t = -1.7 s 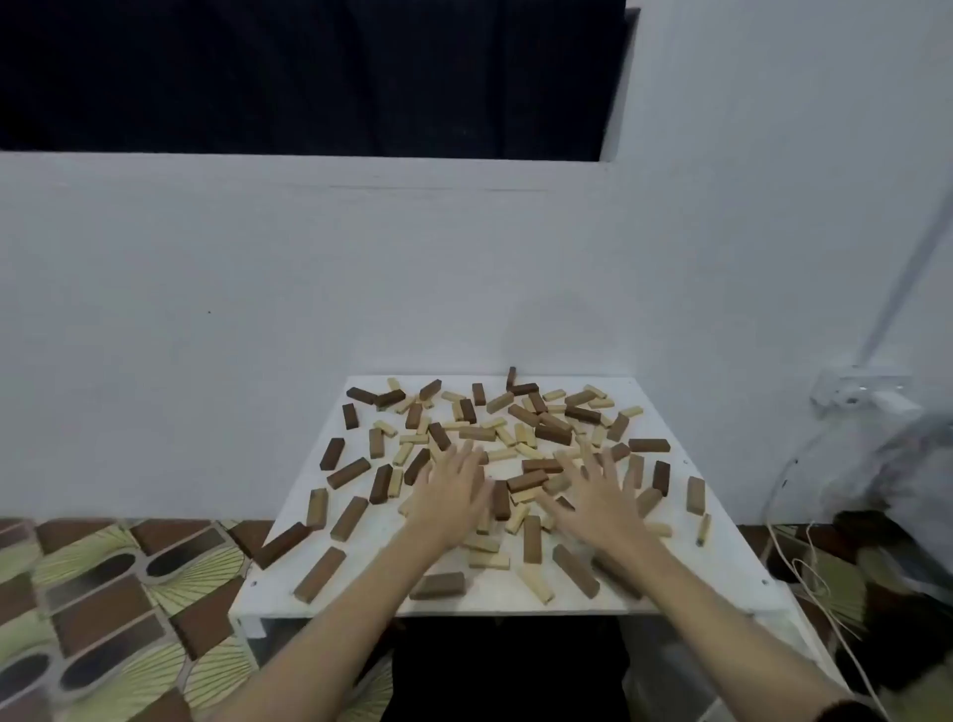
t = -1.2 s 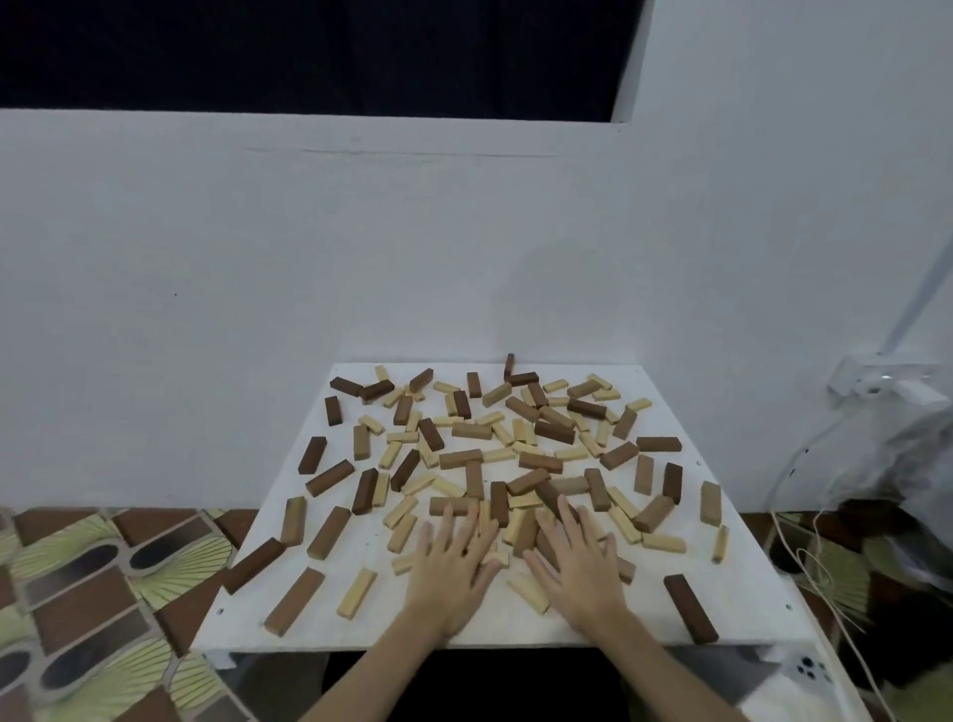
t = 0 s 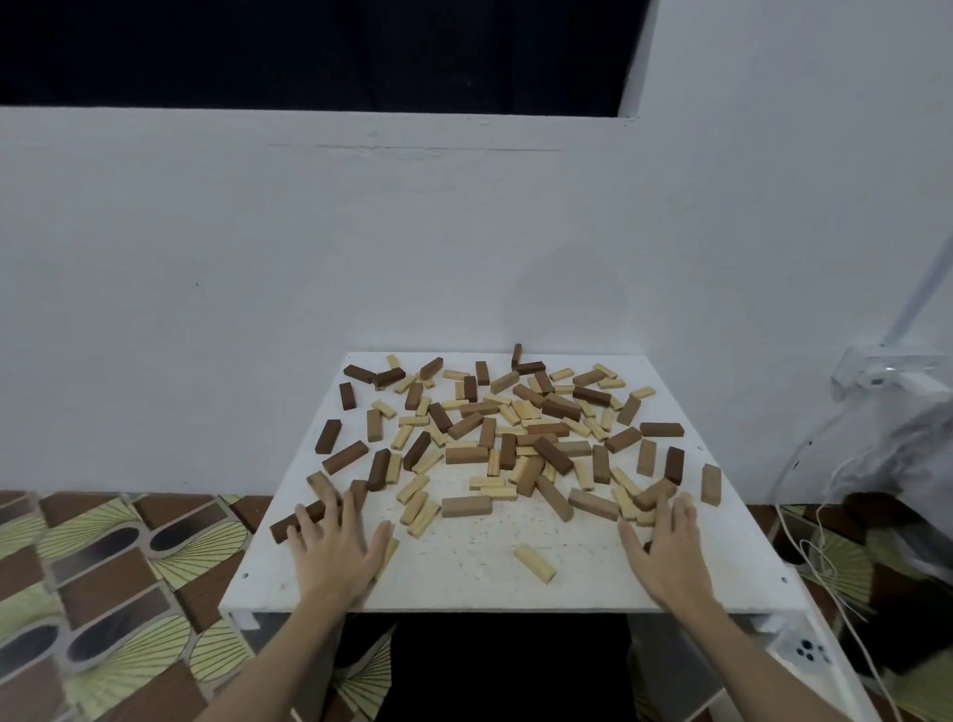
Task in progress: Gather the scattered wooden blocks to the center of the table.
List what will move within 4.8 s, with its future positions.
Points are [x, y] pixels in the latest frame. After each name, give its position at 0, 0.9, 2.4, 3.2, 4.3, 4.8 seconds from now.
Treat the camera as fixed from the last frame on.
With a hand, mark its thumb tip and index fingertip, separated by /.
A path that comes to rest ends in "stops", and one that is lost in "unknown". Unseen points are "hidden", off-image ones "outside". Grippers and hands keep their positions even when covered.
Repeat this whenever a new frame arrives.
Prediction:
pile of wooden blocks: [503, 444] [511, 422] [500, 435] [500, 436] [510, 421] [509, 406]
left hand: [386, 513]/[344, 487] [574, 560]/[563, 484] [378, 366]/[353, 359] [465, 365]/[466, 355] [506, 487]/[494, 480] [498, 449]/[482, 420]
right hand: [625, 518]/[665, 493] [632, 461]/[664, 454] [593, 383]/[619, 369] [534, 365]/[529, 358] [523, 475]/[525, 471] [524, 450]/[541, 441]

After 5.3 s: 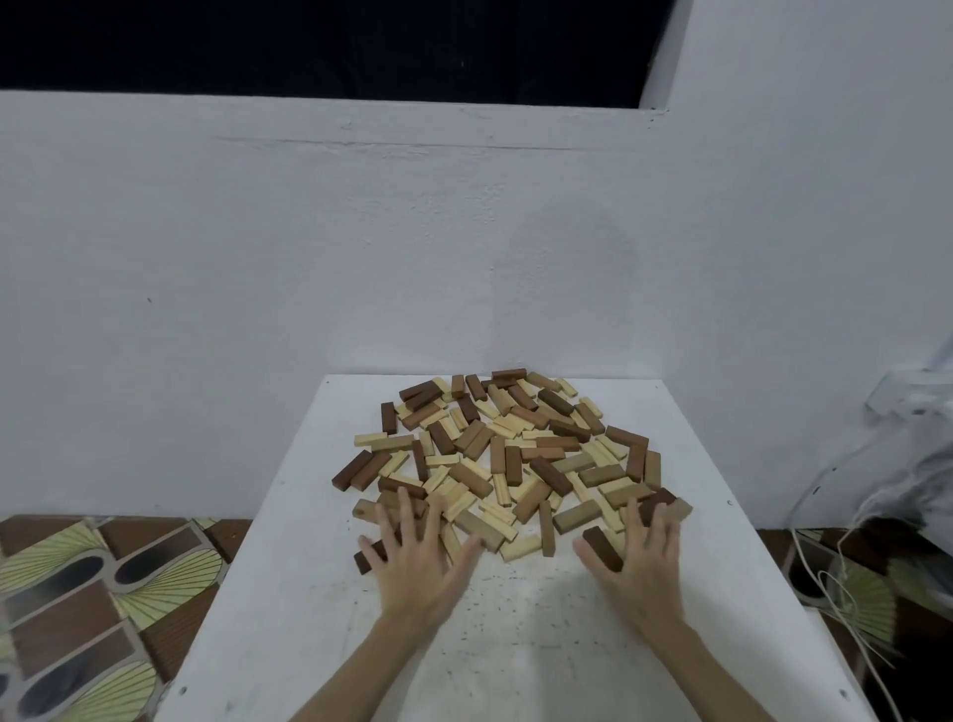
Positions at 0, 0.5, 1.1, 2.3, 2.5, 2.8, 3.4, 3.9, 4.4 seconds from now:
three brown blocks, darkest in the middle: hidden hidden hidden hidden hidden hidden hidden [444, 524] [416, 528]
left hand: [476, 535]/[437, 488] [500, 521]/[465, 474] [515, 562]/[471, 521] [348, 392]/[341, 394] [375, 389]/[372, 396] [402, 373]/[397, 374] [482, 397]/[479, 383] [427, 520]/[438, 506] [399, 551]/[402, 526]
right hand: [575, 540]/[631, 496] [571, 502]/[591, 509] [523, 547]/[562, 481] [635, 407]/[655, 402] [607, 398]/[612, 393] [584, 386]/[587, 375] [539, 407]/[539, 388] [505, 541]/[496, 526] [456, 570]/[442, 539]

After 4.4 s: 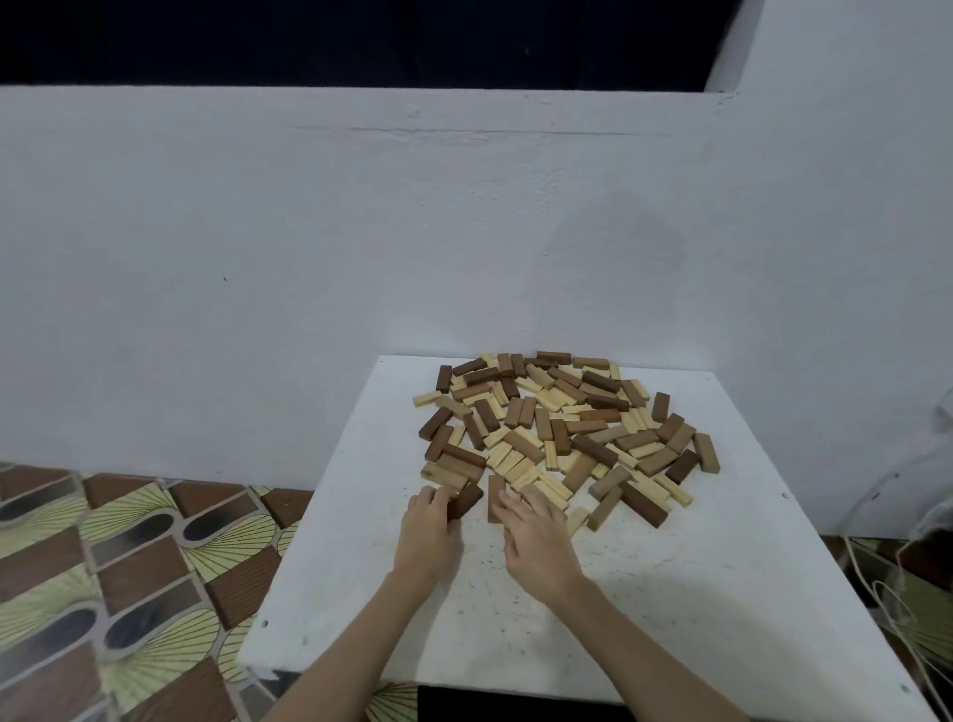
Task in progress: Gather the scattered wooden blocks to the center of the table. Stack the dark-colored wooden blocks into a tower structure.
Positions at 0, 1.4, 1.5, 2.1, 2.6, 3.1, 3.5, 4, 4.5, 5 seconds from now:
three brown blocks, darkest in the middle: [468, 499] [465, 508] [463, 511] [409, 560] [397, 572] [399, 568] stops
left hand: [452, 518]/[455, 496] [438, 514]/[433, 484] [439, 515]/[431, 486] [387, 563]/[378, 529] [398, 581]/[381, 511] [397, 607]/[405, 513] [395, 612]/[404, 509] [397, 606]/[399, 501] stops
right hand: [505, 540]/[492, 510] [474, 531]/[481, 491] [471, 533]/[478, 493] [431, 579]/[434, 539] [409, 601]/[433, 527] [401, 612]/[418, 512] [398, 611]/[412, 507] [394, 609]/[410, 504] stops

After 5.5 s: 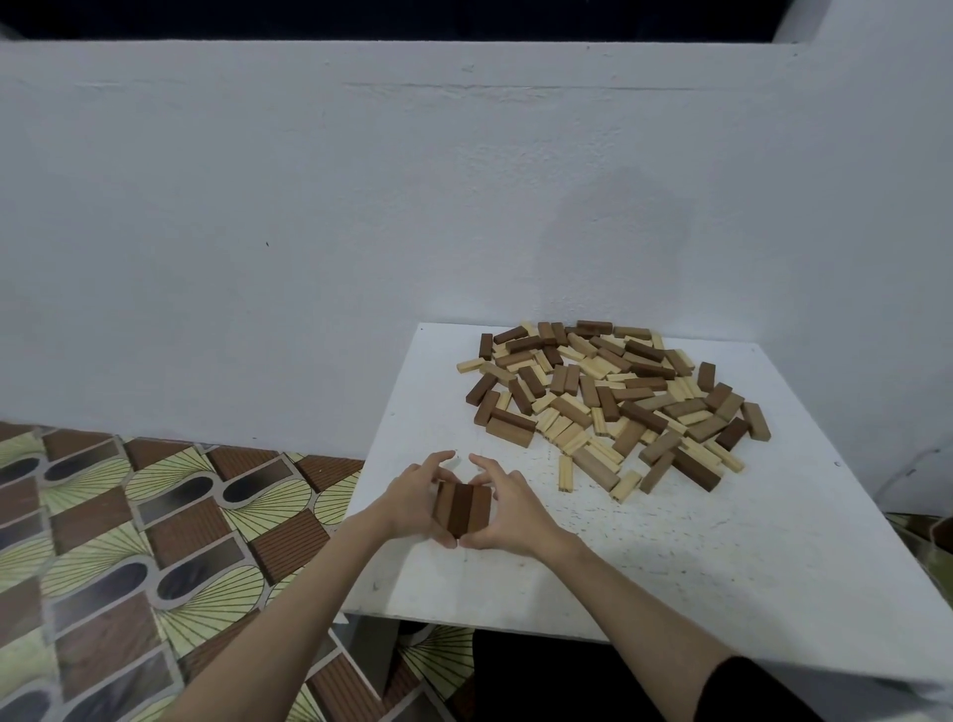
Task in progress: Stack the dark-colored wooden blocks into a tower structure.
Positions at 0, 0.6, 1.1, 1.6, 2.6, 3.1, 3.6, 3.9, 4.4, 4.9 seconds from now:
three brown blocks, darkest on one side: hidden hidden hidden hidden [549, 482] [562, 504] [562, 503] [567, 505] [609, 519] [613, 523]
left hand: [459, 541]/[453, 452] [459, 544]/[453, 453] [490, 476]/[480, 438] [488, 422]/[514, 391] [533, 430]/[527, 441] [532, 473]/[520, 476] [541, 473]/[531, 473] [565, 478]/[541, 466] [600, 554]/[596, 476] [605, 559]/[575, 477]
right hand: [457, 541]/[469, 455] [456, 542]/[470, 453] [518, 486]/[530, 436] [591, 468]/[587, 443] [596, 477]/[599, 478] [602, 534]/[614, 492] [572, 503]/[598, 479] [618, 516]/[612, 479] [654, 514]/[637, 492] [639, 532]/[637, 499]

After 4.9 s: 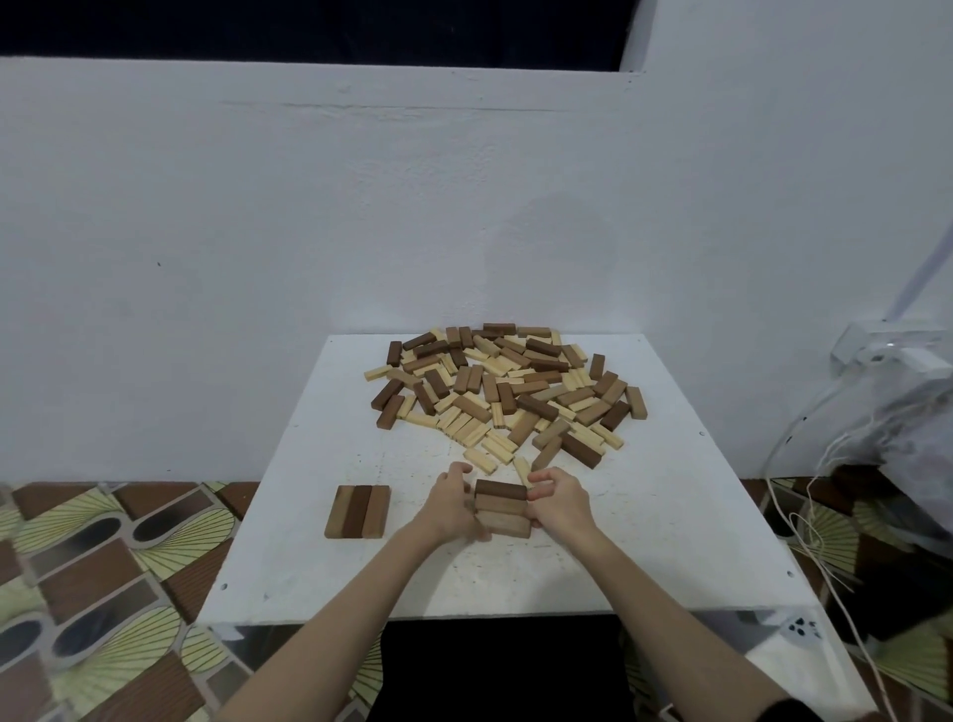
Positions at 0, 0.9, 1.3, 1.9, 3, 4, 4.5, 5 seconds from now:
three brown blocks, darkest on one side: [502, 506] [493, 500] [493, 499] [494, 499] [495, 500] [494, 499] [485, 490] [393, 487]
left hand: [493, 540]/[468, 468] [484, 526]/[456, 481] [485, 519]/[457, 479] [481, 512]/[455, 477] [481, 514]/[455, 476] [479, 513]/[455, 478] [471, 505]/[446, 467] [373, 505]/[355, 462]
right hand: [526, 512]/[524, 482] [521, 508]/[522, 481] [521, 507]/[523, 483] [517, 502]/[522, 477] [517, 504]/[523, 480] [513, 505]/[520, 484] [504, 495]/[513, 476] [414, 494]/[426, 475]

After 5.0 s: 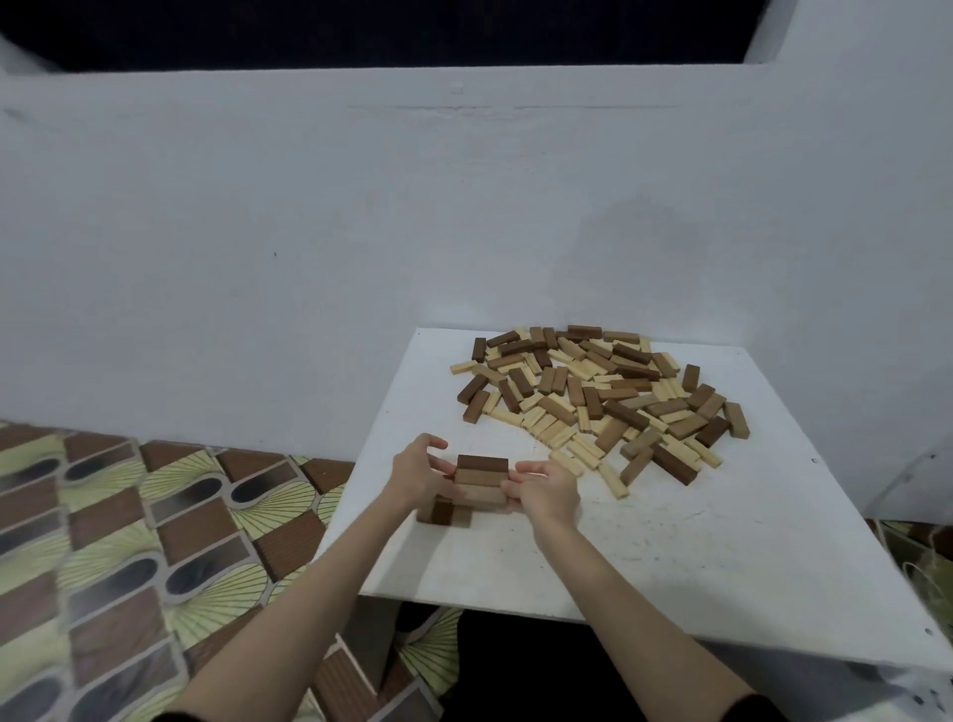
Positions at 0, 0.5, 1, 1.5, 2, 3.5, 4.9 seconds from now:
three brown blocks, darkest on one side: [481, 479] [444, 490] stops
left hand: [463, 495]/[445, 451] [422, 507]/[411, 462] [421, 510]/[413, 464] [422, 498]/[407, 455] [431, 532]/[444, 427] [433, 529]/[432, 432] [424, 414]/[406, 450]
right hand: [501, 489]/[514, 471] [465, 496]/[479, 481] [464, 500]/[478, 484] [466, 489]/[483, 472] [455, 541]/[462, 436] [451, 538]/[466, 428] [467, 419]/[484, 452]

